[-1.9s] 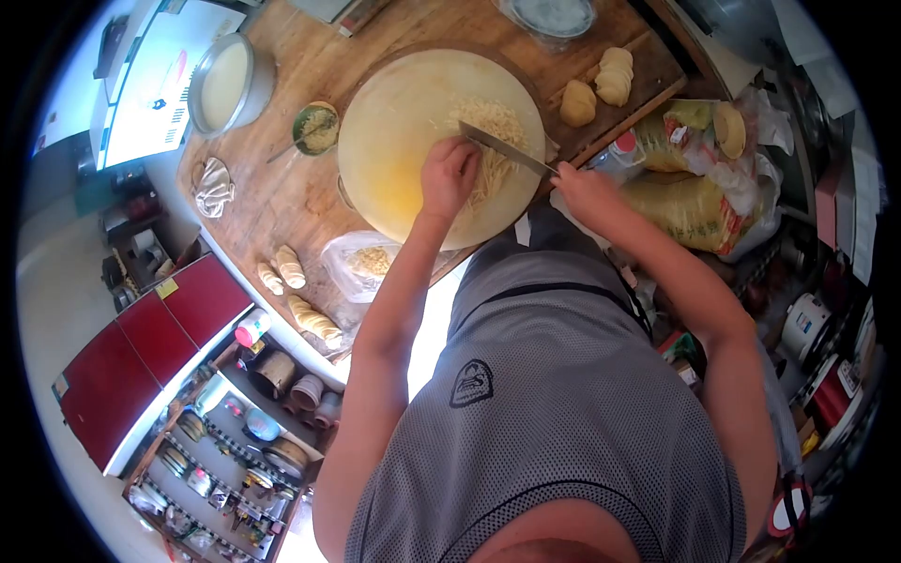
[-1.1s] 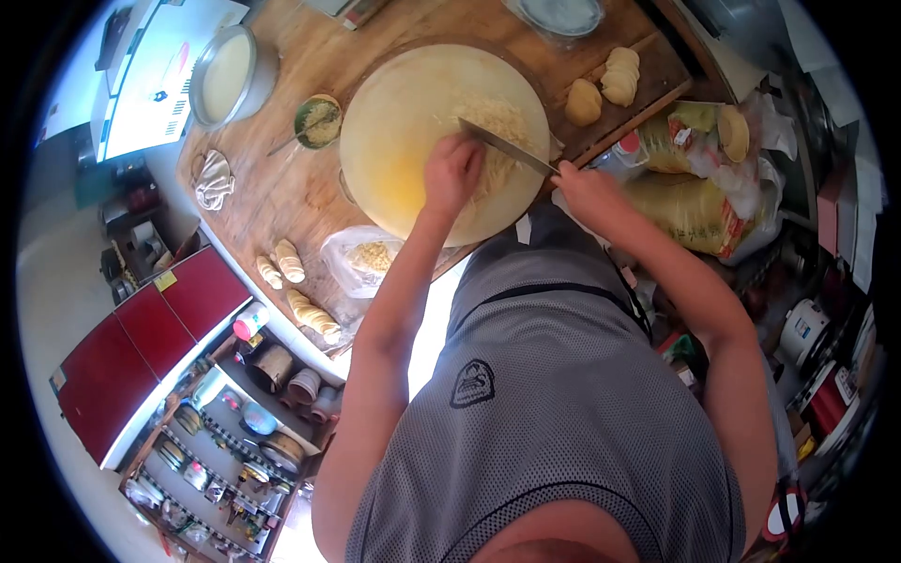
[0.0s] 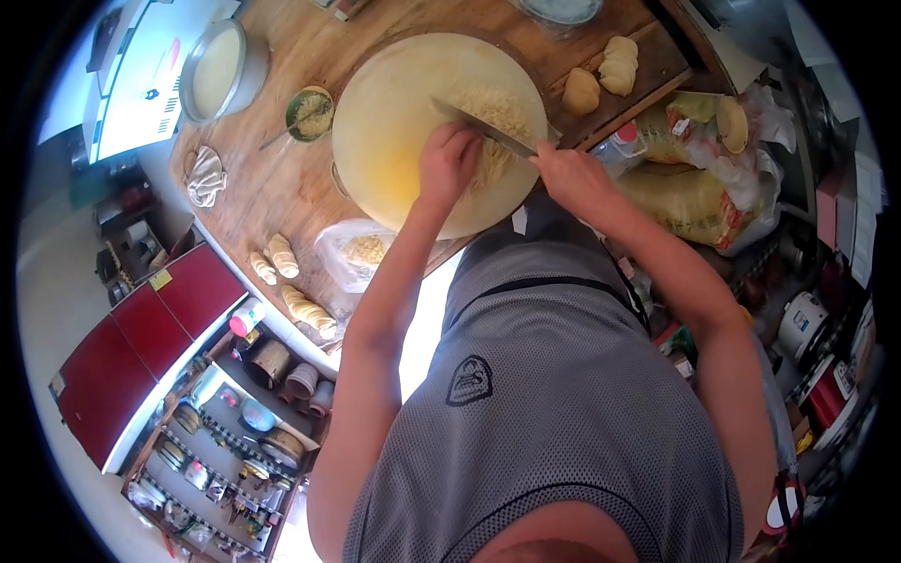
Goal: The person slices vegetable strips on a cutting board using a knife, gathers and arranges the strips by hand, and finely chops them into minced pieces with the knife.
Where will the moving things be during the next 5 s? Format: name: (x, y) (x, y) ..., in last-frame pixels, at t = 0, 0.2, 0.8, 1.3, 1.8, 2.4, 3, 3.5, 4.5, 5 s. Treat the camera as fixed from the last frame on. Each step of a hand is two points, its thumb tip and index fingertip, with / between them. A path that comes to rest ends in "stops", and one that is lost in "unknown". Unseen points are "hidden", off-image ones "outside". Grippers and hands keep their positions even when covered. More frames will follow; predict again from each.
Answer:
steel cleaver: (484, 128) (504, 136) (499, 138) (500, 136) (483, 133) (481, 134) (493, 144) (503, 146) (489, 130) (496, 139)
bunch of pale yellow vegetable strips: (484, 159) (483, 163) (484, 163) (485, 161) (484, 164) (482, 163) (484, 165) (486, 165) (452, 164) (474, 166)
left hand: (475, 140)/(474, 135) (476, 148)/(474, 140) (473, 146)/(473, 142) (475, 147)/(474, 141) (474, 149)/(475, 144) (475, 148)/(474, 143) (475, 147)/(475, 142) (474, 149)/(474, 144) (504, 173)/(506, 164) (467, 153)/(459, 143)
right hand: (537, 162)/(547, 159) (554, 167)/(566, 167) (550, 173)/(565, 173) (553, 170)/(565, 170) (536, 170)/(544, 166) (535, 171)/(546, 168) (542, 179)/(554, 179) (557, 188)/(570, 186) (534, 163)/(550, 164) (545, 173)/(559, 173)

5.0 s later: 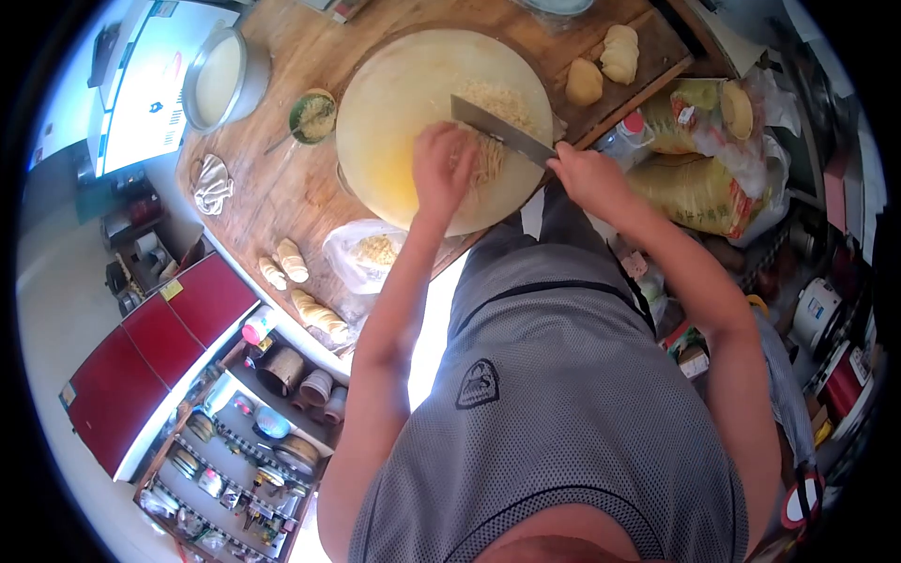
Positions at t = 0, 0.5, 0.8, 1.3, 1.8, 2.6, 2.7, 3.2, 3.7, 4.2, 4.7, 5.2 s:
steel cleaver: (501, 131) (508, 126) (501, 132) (498, 135) (493, 127) (509, 127) (509, 132) (498, 141) (504, 140) (483, 134) (500, 143) (505, 143)
bunch of pale yellow vegetable strips: (480, 159) (462, 166) (460, 170) (477, 166) (481, 162) (480, 157) (478, 161) (484, 164) stops
left hand: (472, 146)/(464, 136) (514, 154)/(458, 119) (504, 149)/(457, 121) (472, 156)/(459, 144) (491, 160)/(478, 144) (475, 154)/(466, 143) (462, 148)/(452, 137) (482, 151)/(479, 145) stops
right hand: (553, 163)/(566, 163) (556, 152)/(569, 151) (550, 169)/(565, 168) (549, 173)/(564, 173) (547, 164)/(560, 165) (566, 171)/(583, 174) (566, 177)/(583, 179) (553, 178)/(566, 179) (560, 175)/(573, 176) (534, 168)/(544, 166) (555, 183)/(567, 182) (563, 180)/(575, 179)

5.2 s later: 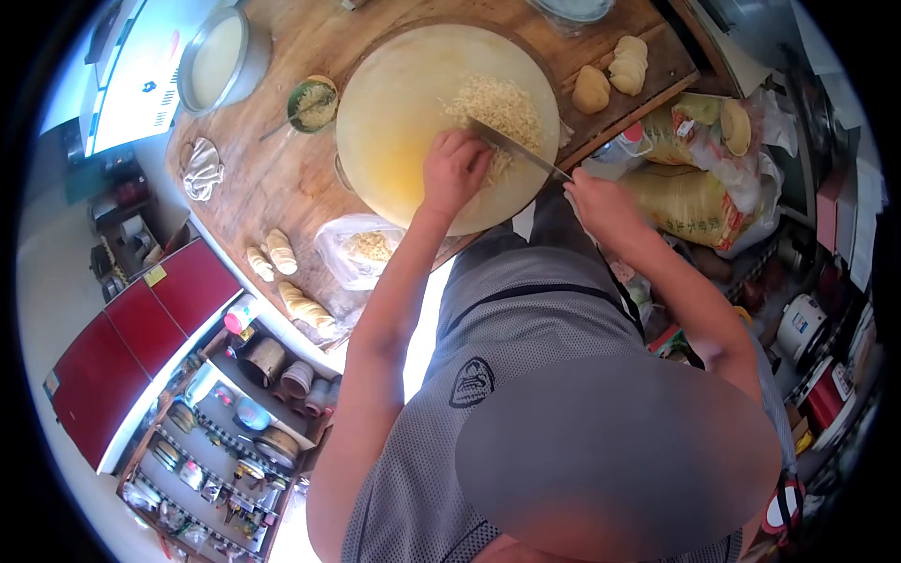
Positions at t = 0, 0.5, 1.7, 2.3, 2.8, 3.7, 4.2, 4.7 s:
steel cleaver: (512, 146) (502, 141) (490, 130) (495, 128) (505, 123) (506, 123) (495, 129) (507, 137)
bunch of pale yellow vegetable strips: (494, 165) (494, 163) (493, 166) (463, 172) (491, 168) (481, 168) (479, 167) (487, 164)
left hand: (486, 153)/(484, 148) (488, 153)/(484, 148) (481, 151)/(466, 133) (508, 163)/(463, 128) (497, 152)/(502, 142) (467, 130)/(463, 130) (460, 159)/(457, 155) (482, 158)/(479, 152)
right hand: (568, 187)/(580, 188) (552, 182)/(564, 180) (536, 168)/(550, 171) (539, 161)/(554, 162) (547, 145)/(558, 155) (545, 147)/(556, 149) (539, 162)/(556, 162) (564, 181)/(579, 184)

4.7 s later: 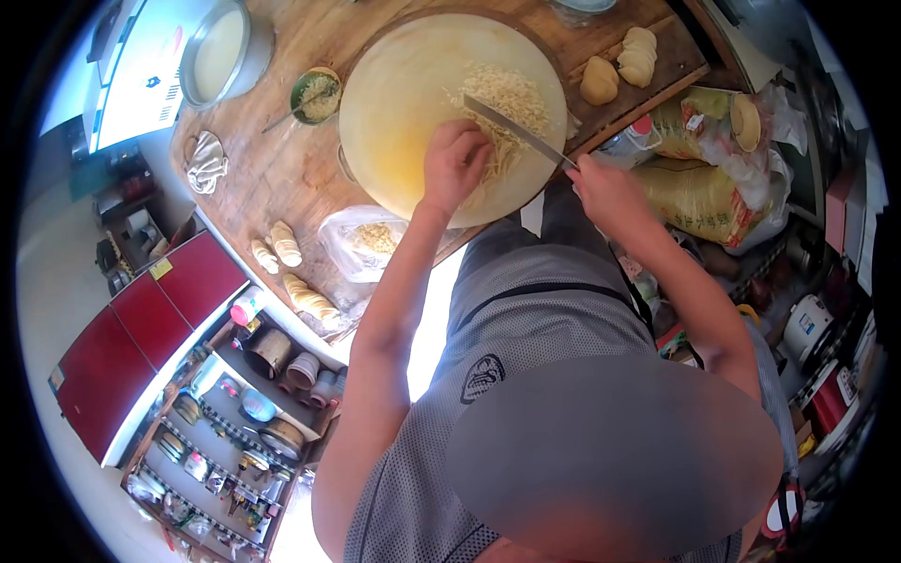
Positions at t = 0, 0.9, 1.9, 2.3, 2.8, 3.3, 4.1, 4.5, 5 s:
steel cleaver: (512, 128) (504, 128) (516, 132) (517, 140) (506, 137) (502, 136) stops
bunch of pale yellow vegetable strips: (493, 155) (477, 158) (471, 160) (485, 152) stops
left hand: (487, 149)/(484, 143) (511, 158)/(502, 145) (509, 156)/(497, 145) (500, 160)/(493, 151) stops
right hand: (571, 173)/(586, 176) (554, 164)/(568, 165) (568, 171)/(582, 171) (576, 184)/(591, 186) (559, 174)/(571, 175) (552, 174)/(562, 172) (556, 175)/(568, 173) (551, 170)/(562, 169) unknown

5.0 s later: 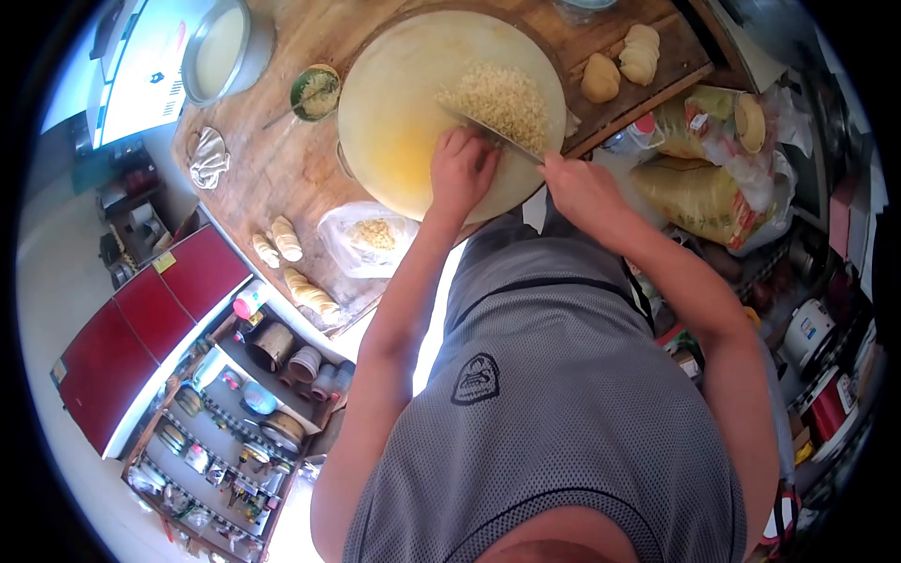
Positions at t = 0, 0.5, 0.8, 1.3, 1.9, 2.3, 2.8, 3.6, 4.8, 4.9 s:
steel cleaver: (492, 133) (490, 132) (486, 126) (481, 121) (513, 101) (512, 118) (513, 121) (478, 130) (497, 141) (497, 143)
bunch of pale yellow vegetable strips: (479, 146) (480, 146) (486, 159) (483, 163) (467, 162) (476, 160) (474, 165) (485, 159) stops
left hand: (494, 152)/(489, 149) (494, 153)/(489, 148) (479, 146)/(471, 142) (469, 146)/(466, 140) (521, 162)/(492, 133) (482, 151)/(467, 136) (456, 141)/(461, 134) (479, 151)/(475, 147) stops

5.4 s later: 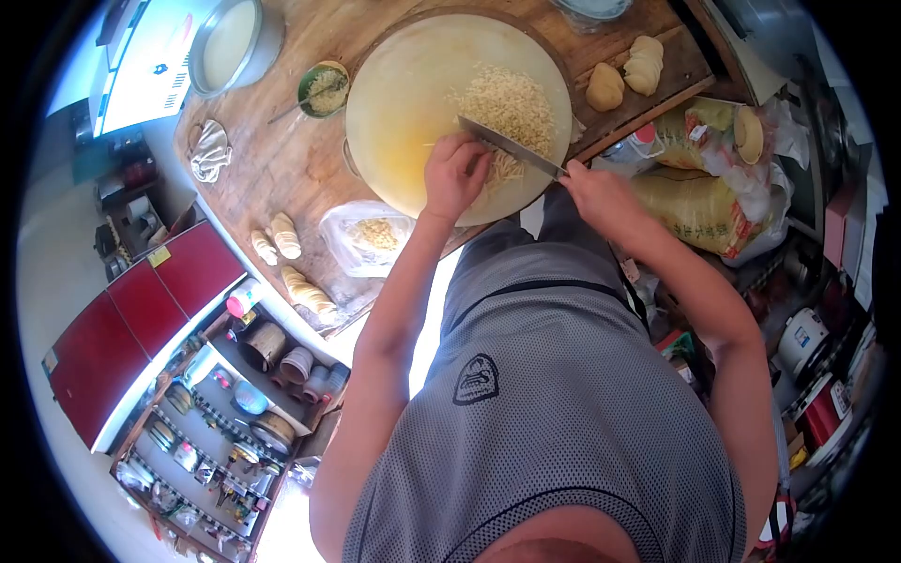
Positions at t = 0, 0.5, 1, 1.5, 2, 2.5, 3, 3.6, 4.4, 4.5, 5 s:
steel cleaver: (507, 145) (484, 132) (492, 129) (489, 126) (492, 134) (498, 147) (504, 151) (504, 151) (512, 155) stops
left hand: (487, 156)/(484, 152) (488, 157)/(486, 150) (491, 162)/(454, 130) (532, 170)/(458, 141) (507, 174)/(449, 138) (510, 167)/(466, 136) (514, 176)/(469, 137) (498, 172)/(495, 167) stops
right hand: (565, 181)/(576, 180) (533, 165)/(548, 166) (538, 150)/(552, 151) (535, 143)/(545, 142) (541, 162)/(549, 159) (547, 187)/(559, 186) (550, 196)/(563, 196) (551, 196)/(564, 196) (566, 204)/(576, 202) (570, 212)/(581, 211) (568, 202)/(576, 200)

